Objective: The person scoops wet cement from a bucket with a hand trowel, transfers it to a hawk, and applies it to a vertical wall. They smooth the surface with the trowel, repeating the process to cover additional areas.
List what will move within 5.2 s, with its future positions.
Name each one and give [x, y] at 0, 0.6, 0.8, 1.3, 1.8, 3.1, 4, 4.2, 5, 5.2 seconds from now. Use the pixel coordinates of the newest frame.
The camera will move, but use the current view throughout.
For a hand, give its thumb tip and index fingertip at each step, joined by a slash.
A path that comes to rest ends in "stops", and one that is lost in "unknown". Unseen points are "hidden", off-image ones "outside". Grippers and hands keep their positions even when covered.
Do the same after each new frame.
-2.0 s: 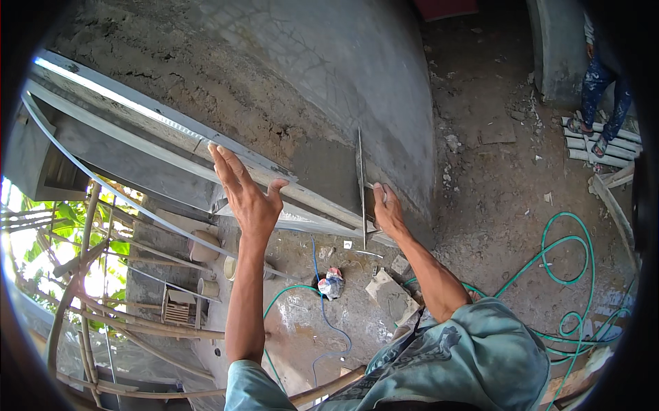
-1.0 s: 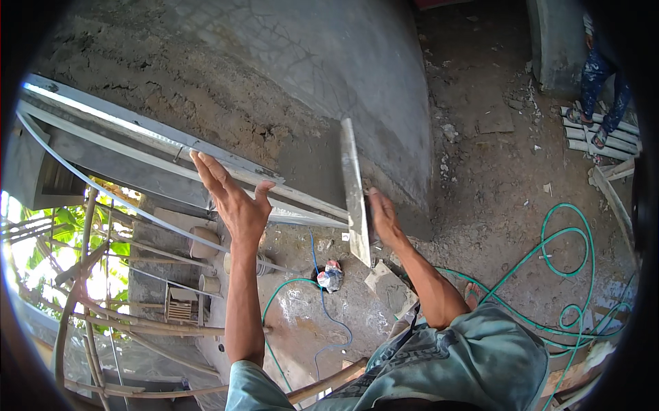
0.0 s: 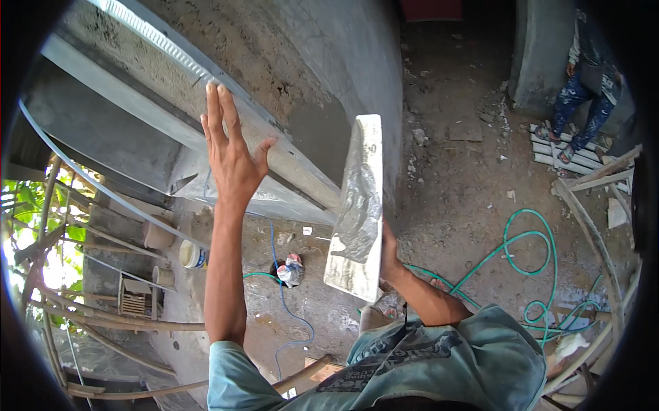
large flat steel plastering trowel: [359, 206] [435, 314] [420, 324] [420, 325] [423, 336] [424, 322] [432, 319] [434, 319] [482, 318] [500, 307]
small pointed hand trowel with pale handle: hidden [450, 367] [450, 367] [450, 367] [444, 366] [457, 373] [443, 367] [445, 367] [509, 348] [518, 335]
left hand: [273, 138]/[226, 88] [390, 303]/[395, 321] [395, 322]/[409, 336] [410, 331]/[414, 340] [417, 340]/[420, 349] [418, 331]/[412, 341] [420, 323]/[417, 328] [419, 316]/[420, 324] [461, 314]/[459, 321] [474, 321]/[472, 318]
right hand: [379, 212]/[350, 211] [441, 318]/[424, 308] [418, 329]/[402, 323] [447, 360]/[446, 361] [437, 365]/[438, 371] [451, 377]/[449, 380] [442, 371]/[436, 368] [442, 373]/[436, 370] [496, 360]/[504, 355] [515, 345]/[527, 340]

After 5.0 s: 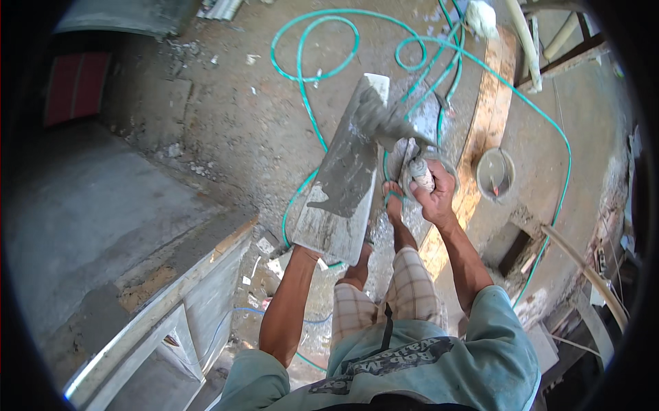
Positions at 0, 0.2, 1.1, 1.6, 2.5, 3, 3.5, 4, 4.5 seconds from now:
large flat steel plastering trowel: [347, 170] [319, 154] [283, 149] [262, 178] [229, 284] [164, 340] [84, 330] [84, 338] [102, 384]
small pointed hand trowel with pale handle: [409, 149] [375, 140] [439, 159] [441, 195] hidden hidden hidden hidden hidden
left hand: [318, 208]/[335, 207] [315, 211]/[317, 206] [267, 185]/[279, 186] [294, 211]/[294, 208] [248, 316]/[259, 305] [190, 362]/[190, 346] [104, 392]/[95, 403] unknown
right hand: [413, 185]/[414, 166] [393, 150]/[389, 126] [454, 184]/[452, 165] [438, 201]/[443, 211] [244, 276]/[240, 286] [169, 337]/[172, 347] [76, 316]/[84, 330] [75, 326]/[87, 328] [99, 375]/[109, 376]

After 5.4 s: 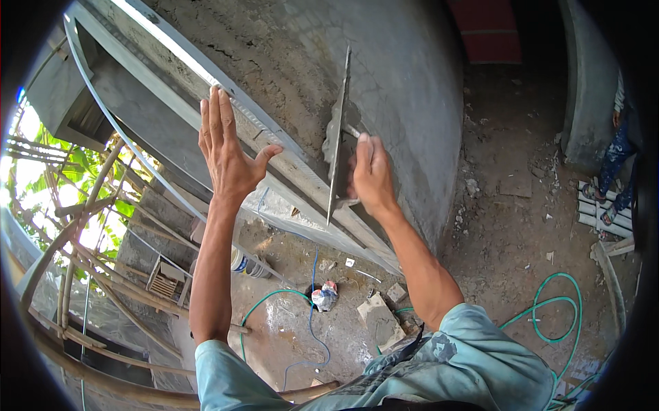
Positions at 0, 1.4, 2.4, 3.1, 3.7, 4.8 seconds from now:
large flat steel plastering trowel: [340, 139] [288, 114] [358, 167] [379, 170] [373, 191] [330, 196]
right hand: [359, 138]/[358, 154] [315, 101]/[297, 124] [375, 162]/[362, 176] [393, 167]/[384, 179] [389, 190]/[380, 200] [350, 205]/[359, 206]

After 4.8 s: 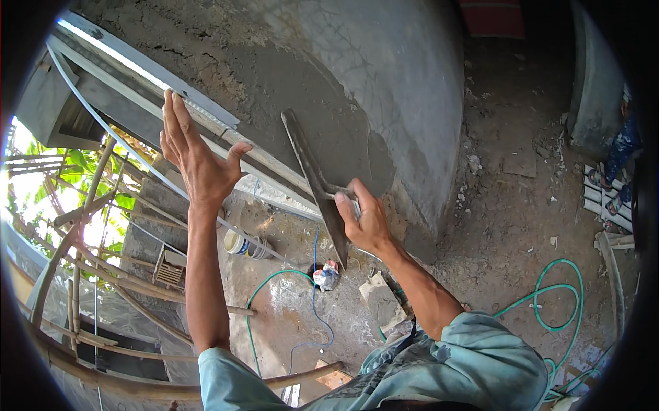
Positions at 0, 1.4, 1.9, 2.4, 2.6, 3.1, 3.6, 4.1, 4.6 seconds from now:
large flat steel plastering trowel: [317, 187] [345, 172] [273, 90] [222, 179] [285, 123] [163, 86] [430, 162] [409, 294] [413, 337]
left hand: [262, 145]/[178, 95] [266, 137]/[183, 90] [263, 137]/[189, 90] [261, 144]/[187, 96] [267, 141]/[188, 92] [270, 140]/[209, 90] [326, 250]/[323, 248] [367, 311]/[371, 305] [377, 340]/[382, 349]
right hand: [339, 197]/[350, 196] [368, 170]/[356, 178] [295, 79]/[298, 102] [240, 180]/[258, 174] [309, 114]/[316, 132] [178, 31]/[174, 70] [443, 173]/[416, 168] [414, 301]/[393, 299] [407, 343]/[399, 331]

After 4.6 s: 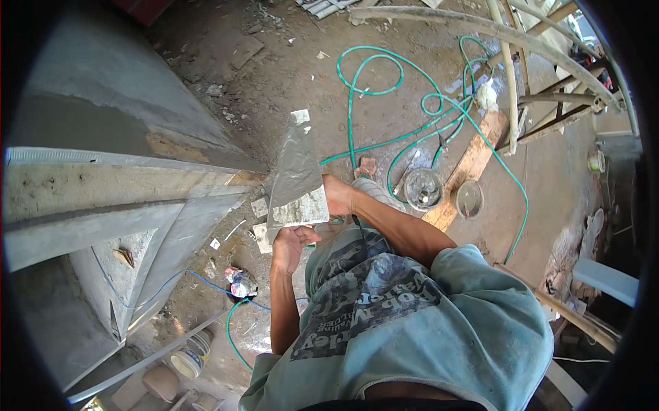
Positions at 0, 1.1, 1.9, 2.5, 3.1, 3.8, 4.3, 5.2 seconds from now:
large flat steel plastering trowel: [298, 175] [379, 174] [381, 174] [366, 177] [388, 165] [408, 152] [405, 150] [349, 154]
small pointed hand trowel with pale handle: [423, 199] [428, 192] [438, 198] [421, 197] [430, 195] [423, 162] [444, 168] [426, 194]
left hand: [292, 222]/[309, 223] [383, 187]/[390, 194] [384, 186]/[392, 191] [366, 189]/[371, 196] [376, 175]/[378, 180] [401, 170]/[407, 173] [395, 168]/[401, 171] [354, 174]/[354, 177]
right hand: [302, 182]/[285, 190] [427, 203]/[429, 210] [438, 207]/[440, 209] [419, 204]/[416, 208] [431, 207]/[426, 208] [416, 183]/[421, 174] [451, 183]/[440, 181] [419, 200]/[422, 208]

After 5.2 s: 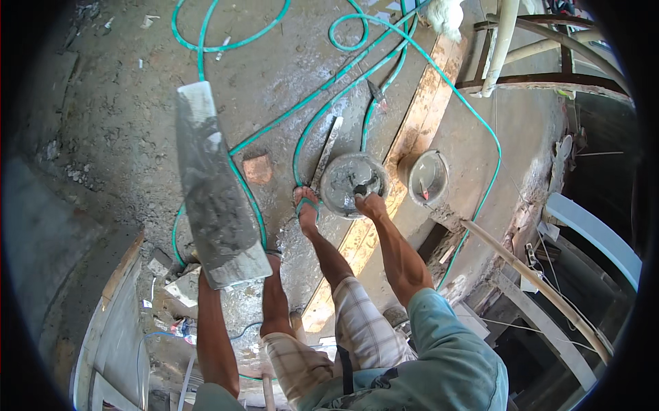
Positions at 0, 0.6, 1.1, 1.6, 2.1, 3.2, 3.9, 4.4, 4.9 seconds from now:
large flat steel plastering trowel: [215, 190] [212, 285] hidden hidden hidden hidden hidden hidden hidden
small pointed hand trowel with pale handle: [364, 189] [358, 228] [358, 228] hidden hidden hidden hidden hidden hidden
left hand: [233, 229]/[238, 223] [224, 335]/[236, 315] unknown
right hand: [355, 202]/[361, 210] [242, 322]/[217, 314] unknown

